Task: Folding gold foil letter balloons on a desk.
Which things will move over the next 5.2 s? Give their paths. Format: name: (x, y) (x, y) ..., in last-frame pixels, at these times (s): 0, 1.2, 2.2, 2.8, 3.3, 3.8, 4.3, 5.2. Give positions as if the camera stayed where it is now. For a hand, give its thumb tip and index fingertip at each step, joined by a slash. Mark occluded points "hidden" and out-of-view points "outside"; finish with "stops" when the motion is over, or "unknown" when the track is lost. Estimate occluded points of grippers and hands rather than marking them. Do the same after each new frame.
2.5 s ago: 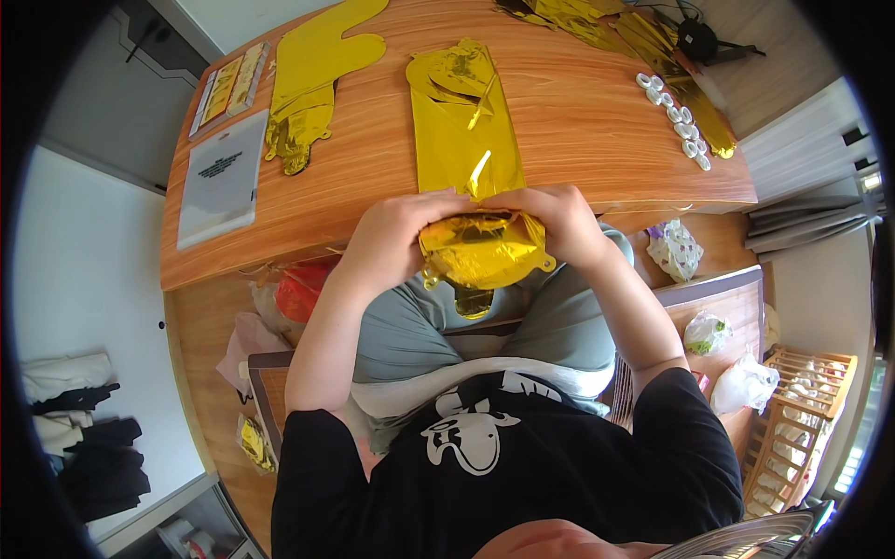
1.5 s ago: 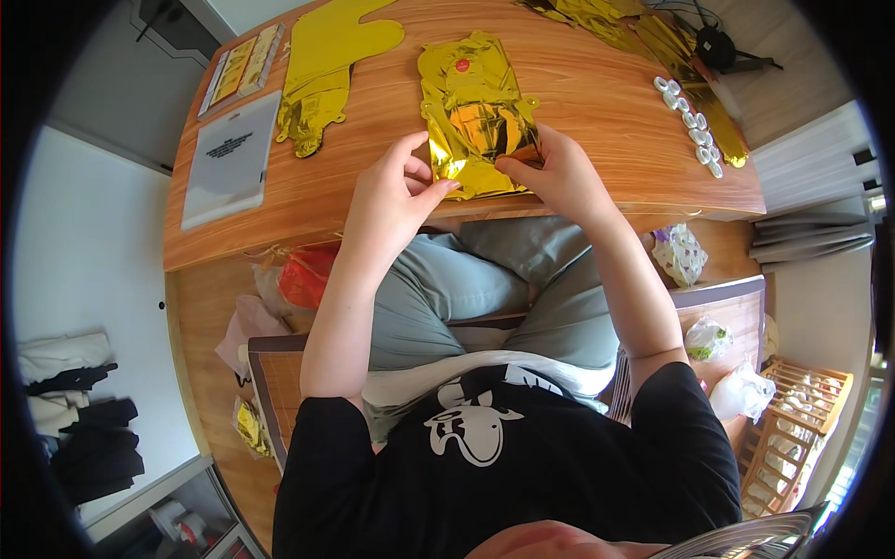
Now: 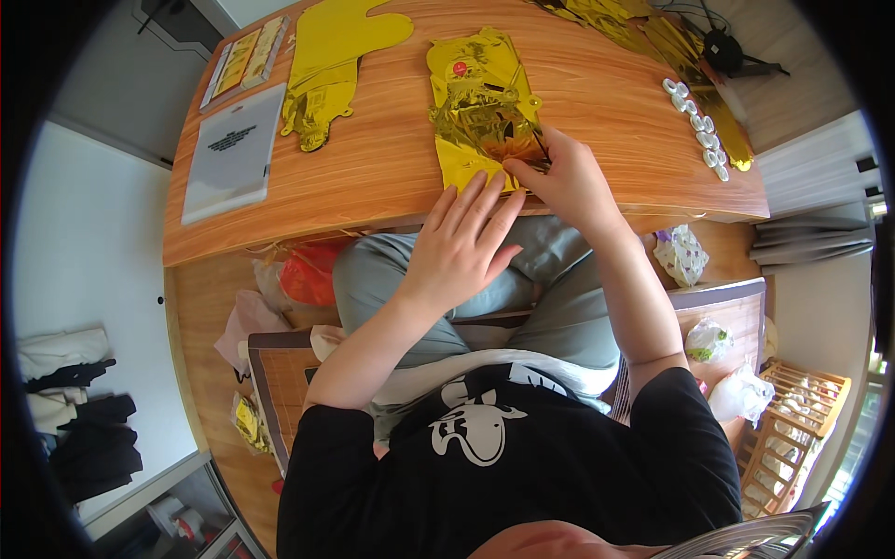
gold foil letter balloon: (484, 115) (491, 111) (472, 104) (484, 112) (485, 114) (487, 115) (489, 126) (494, 147)
left hand: (513, 249)/(518, 193) (512, 245)/(504, 191) (473, 232)/(465, 191) (426, 226)/(429, 185) (407, 244)/(436, 193) (415, 253)/(438, 195) (427, 243)/(443, 198) (451, 253)/(457, 225)
right hand: (509, 161)/(525, 151) (555, 190)/(563, 176) (434, 207)/(422, 148) (468, 180)/(450, 135) unknown

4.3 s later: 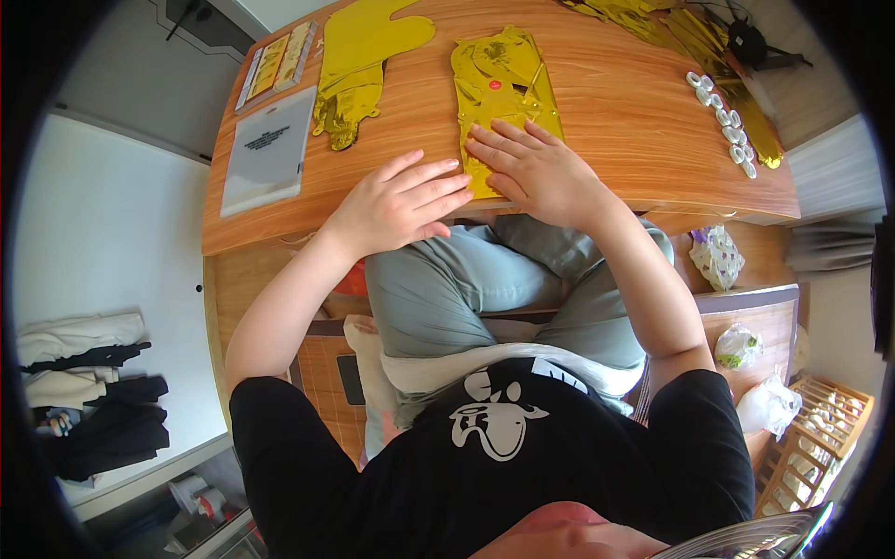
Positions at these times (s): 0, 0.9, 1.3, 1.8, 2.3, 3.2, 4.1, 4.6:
gold foil letter balloon: (509, 126) (515, 146) (515, 150) (516, 162) (515, 171) (516, 172) (511, 117) (512, 118)
left hand: (452, 238)/(467, 195) (474, 248)/(479, 221) (474, 214)/(495, 158) (469, 213)/(490, 167) (464, 210)/(490, 177) (461, 206)/(490, 180) (470, 160)/(443, 102) (481, 145)/(489, 89)

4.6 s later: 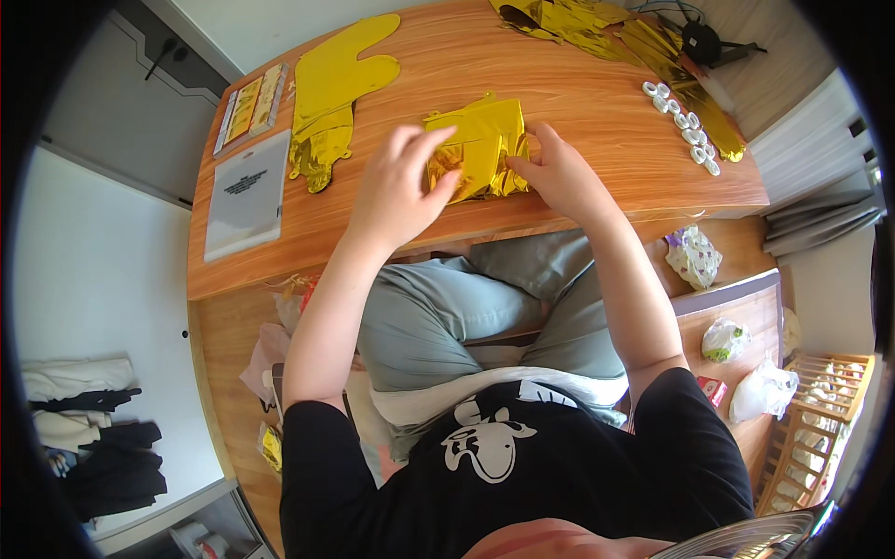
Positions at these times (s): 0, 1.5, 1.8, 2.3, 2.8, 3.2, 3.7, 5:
left hand: (449, 177)/(453, 122) (496, 193)/(499, 142) (494, 190)/(484, 133) (444, 206)/(451, 125) (437, 212)/(442, 122) (431, 194)/(428, 114) (412, 172)/(418, 136) (435, 161)/(425, 105)
right hand: (512, 160)/(525, 127) (514, 159)/(515, 119) (478, 170)/(487, 116) (482, 183)/(489, 122) (468, 178)/(476, 113) (433, 188)/(454, 128) (427, 195)/(452, 129) (424, 194)/(451, 128)

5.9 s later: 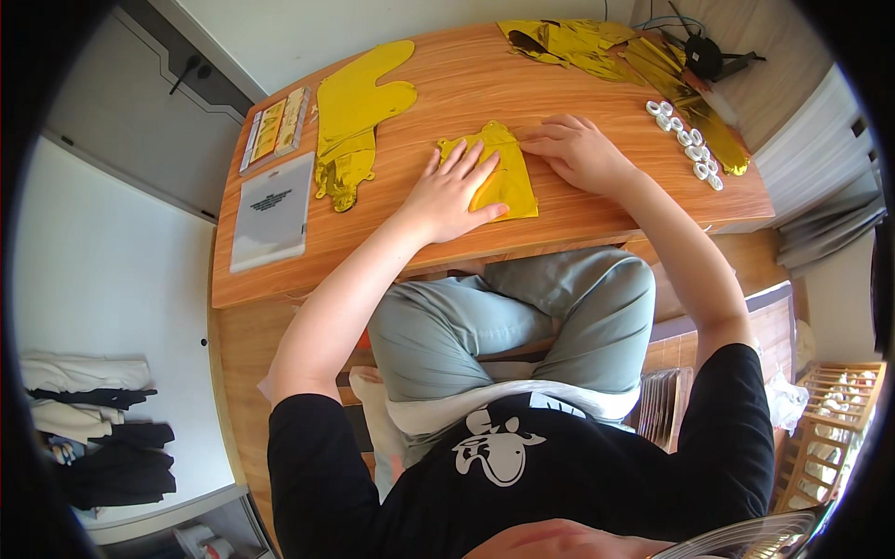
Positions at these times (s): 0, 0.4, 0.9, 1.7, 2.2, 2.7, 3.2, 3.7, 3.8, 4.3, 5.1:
gold foil letter balloon: (489, 173) hidden hidden (489, 174) (484, 179) (495, 211) (494, 238) (497, 208) (500, 216) (508, 225) (511, 220)
right hand: (550, 155)/(527, 144) (550, 157)/(528, 145) (547, 155)/(527, 143) (532, 214)/(515, 147) (537, 218)/(510, 148) (552, 245)/(519, 170) (552, 245)/(525, 211) (543, 206)/(541, 154) (547, 200)/(542, 152) (554, 184)/(542, 173) (539, 180)/(533, 173)

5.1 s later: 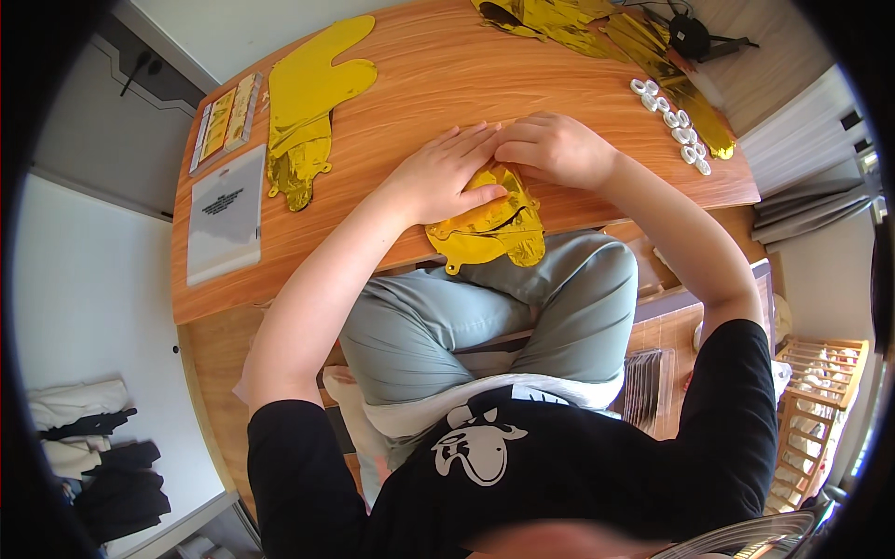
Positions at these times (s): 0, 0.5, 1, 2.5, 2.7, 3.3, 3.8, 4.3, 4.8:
left hand: (502, 193)/(498, 135) (505, 193)/(498, 136) (508, 193)/(500, 134) (503, 198)/(515, 151) (505, 206)/(515, 149) (497, 237)/(523, 147) (479, 143)/(493, 107) (463, 201)/(483, 153) (440, 207)/(469, 149)
right hand: (517, 165)/(510, 157) (518, 165)/(508, 155) (523, 167)/(511, 160) (529, 189)/(516, 176) (536, 193)/(520, 181) (535, 208)/(520, 194) (532, 205)/(520, 195) (507, 186)/(502, 175) (488, 186)/(476, 164)

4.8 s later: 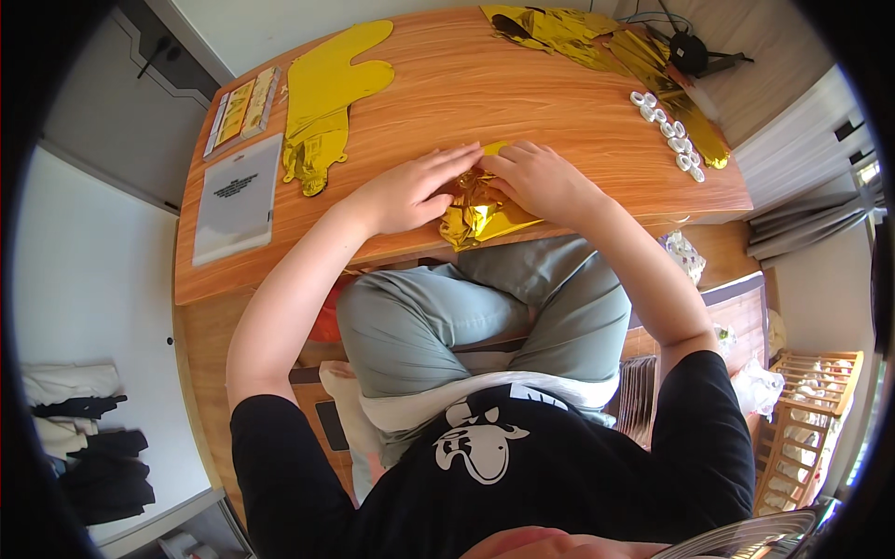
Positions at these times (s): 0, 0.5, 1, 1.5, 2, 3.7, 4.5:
gold foil letter balloon: (485, 198) (481, 191) (484, 182) (491, 183) (497, 179) stops
left hand: (448, 200)/(479, 148) (463, 211)/(459, 162) (473, 175)/(446, 144) (492, 174)/(506, 137) (485, 171)/(497, 133) unknown
right hand: (494, 183)/(484, 162) (501, 195)/(495, 172) (503, 177)/(494, 153) (511, 183)/(523, 168) (516, 212)/(530, 219) (523, 218)/(524, 198) (537, 210)/(520, 194)

